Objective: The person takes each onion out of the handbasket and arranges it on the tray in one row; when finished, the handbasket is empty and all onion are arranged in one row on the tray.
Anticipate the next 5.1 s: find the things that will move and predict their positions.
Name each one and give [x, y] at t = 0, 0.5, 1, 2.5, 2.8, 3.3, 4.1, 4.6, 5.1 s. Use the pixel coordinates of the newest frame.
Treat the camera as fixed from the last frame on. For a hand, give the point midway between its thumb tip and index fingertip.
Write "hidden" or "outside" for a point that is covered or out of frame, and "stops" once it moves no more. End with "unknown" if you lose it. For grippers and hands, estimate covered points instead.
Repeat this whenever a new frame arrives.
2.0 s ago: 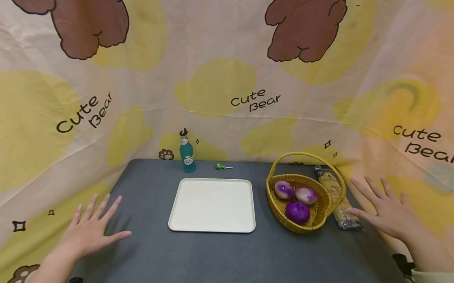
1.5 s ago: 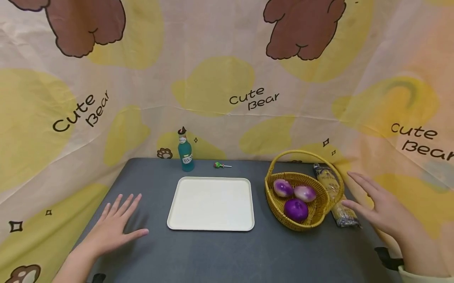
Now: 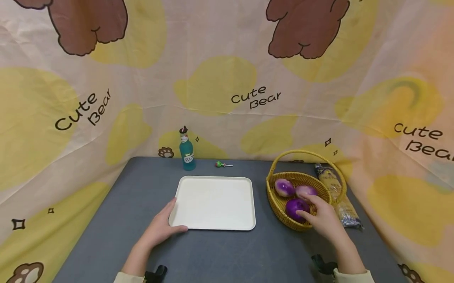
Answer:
dark purple onion: [297, 209] [298, 208] [292, 206] [292, 198] [289, 197] [282, 195] [269, 194] [262, 193] [254, 193]
right hand: [296, 203] [293, 208] [289, 206] [289, 198] [286, 198] [280, 195] [267, 195] [259, 194] [251, 194]

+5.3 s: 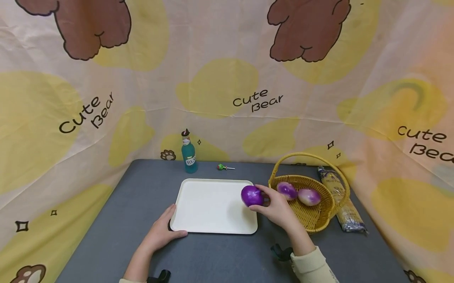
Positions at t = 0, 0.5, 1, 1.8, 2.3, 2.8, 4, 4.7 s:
dark purple onion: [253, 197] [243, 195] [236, 194] [226, 194] [219, 195] [211, 194] [198, 197] [193, 197]
right hand: [249, 197] [240, 195] [233, 195] [221, 195] [214, 195] [207, 195] [194, 197] [189, 196]

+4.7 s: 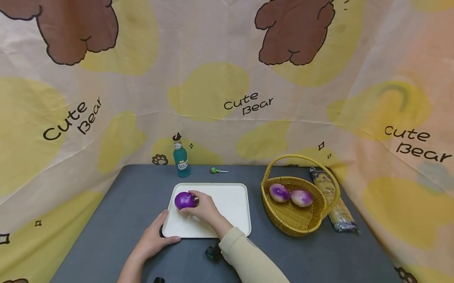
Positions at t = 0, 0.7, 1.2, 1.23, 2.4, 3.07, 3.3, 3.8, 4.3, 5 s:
right hand: [181, 201] [179, 200] [180, 199] [180, 198] [201, 188] [215, 188] [218, 188] [226, 186] [234, 184] [248, 184]

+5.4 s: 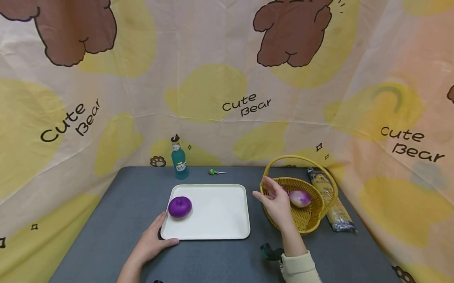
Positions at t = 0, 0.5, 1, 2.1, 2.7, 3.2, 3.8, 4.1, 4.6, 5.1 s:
pale purple and white onion: [300, 199] [300, 199] [300, 199] [300, 199] [298, 197] [297, 197] [298, 193] [297, 191] [291, 189] [281, 189]
right hand: [256, 185] [266, 185] [277, 185] [297, 187] [296, 194] [295, 196] [296, 190] [295, 189] [287, 187] [278, 188]

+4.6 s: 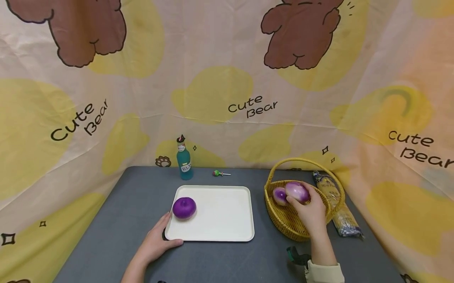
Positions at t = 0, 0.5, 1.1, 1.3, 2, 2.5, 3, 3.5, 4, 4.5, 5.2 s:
pale purple and white onion: [297, 192] [287, 192] [277, 190] [273, 191] [259, 192] [247, 195] [239, 198] [228, 198] [217, 202] [215, 205] [211, 207]
right hand: [293, 189] [283, 190] [273, 190] [269, 190] [254, 192] [243, 195] [233, 198] [223, 199] [212, 202] [210, 204] [211, 206]

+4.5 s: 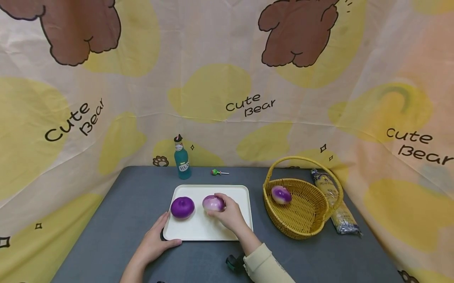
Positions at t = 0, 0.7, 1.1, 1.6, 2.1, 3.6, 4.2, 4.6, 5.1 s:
right hand: [208, 204] [209, 206] [212, 203] [218, 197] [228, 194] [262, 189] [275, 187] [279, 188] [278, 192]

